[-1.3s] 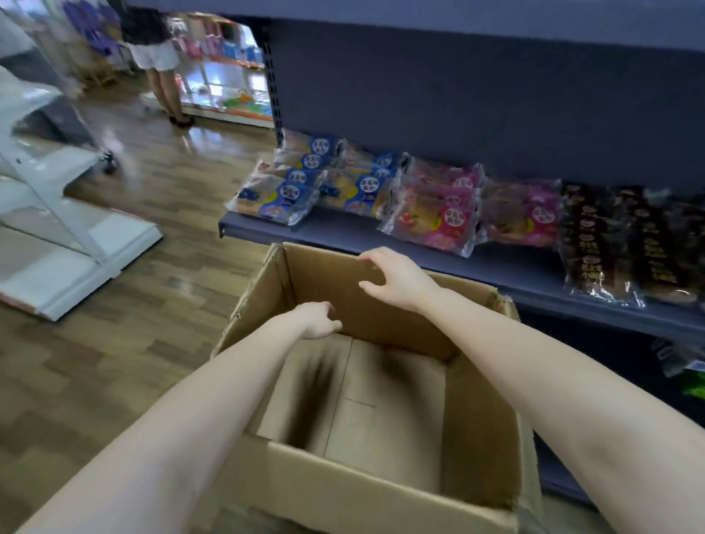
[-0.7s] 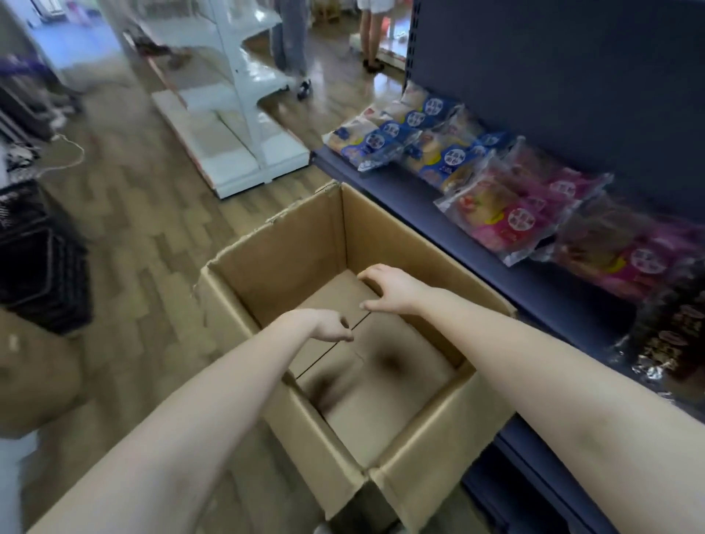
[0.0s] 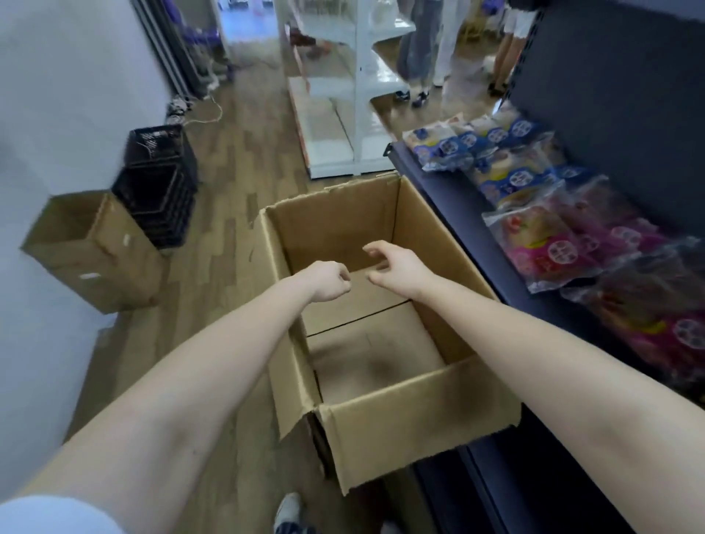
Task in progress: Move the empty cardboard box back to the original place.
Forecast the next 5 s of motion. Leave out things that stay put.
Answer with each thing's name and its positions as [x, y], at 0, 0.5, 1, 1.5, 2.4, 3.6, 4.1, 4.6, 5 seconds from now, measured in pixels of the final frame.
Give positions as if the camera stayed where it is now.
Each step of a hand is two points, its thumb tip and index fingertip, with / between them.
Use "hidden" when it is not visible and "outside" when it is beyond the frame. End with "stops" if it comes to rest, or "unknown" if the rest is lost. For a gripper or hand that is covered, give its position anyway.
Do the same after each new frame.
empty open cardboard box: [374, 325] [374, 325] [374, 325] [378, 322] [313, 269] [28, 314] [16, 241] outside [20, 194]
left hand: [349, 284]/[350, 281] [330, 272]/[306, 243] [318, 315]/[274, 279] [299, 319]/[267, 284] [191, 274]/[177, 263] outside outside outside outside
right hand: [367, 274]/[363, 247] [384, 265]/[391, 226] [429, 263]/[463, 231] [442, 273]/[460, 252] [405, 226]/[411, 223] [81, 253]/[91, 245] [55, 182]/[63, 175] [25, 157]/[34, 152] [35, 150]/[46, 145]

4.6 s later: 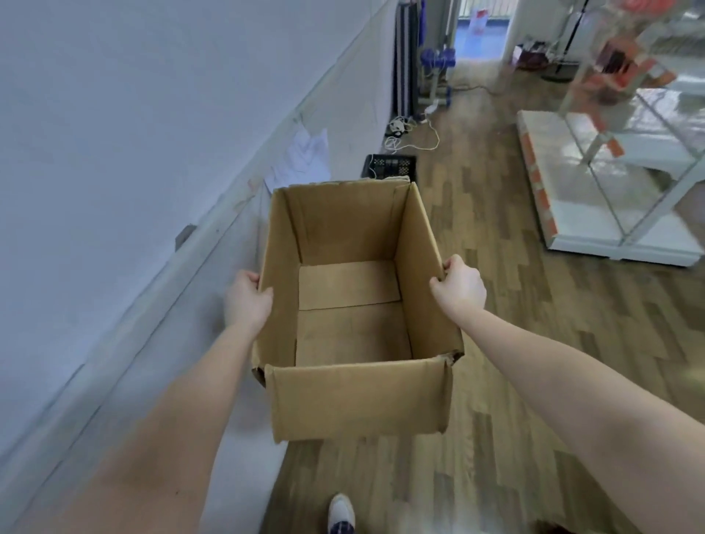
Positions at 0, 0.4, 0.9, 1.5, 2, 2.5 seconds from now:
empty open cardboard box: [355, 308] [348, 259] [362, 216] [362, 210] [359, 218] [360, 218]
left hand: [271, 288]/[263, 283] [284, 236]/[278, 230] [311, 199]/[304, 196] [318, 195]/[312, 192] [314, 209]/[308, 206] [314, 211]/[308, 208]
right hand: [438, 277]/[446, 270] [421, 248]/[430, 243] [421, 206]/[428, 203] [414, 207]/[422, 206] [405, 221]/[411, 221] [404, 222]/[412, 222]

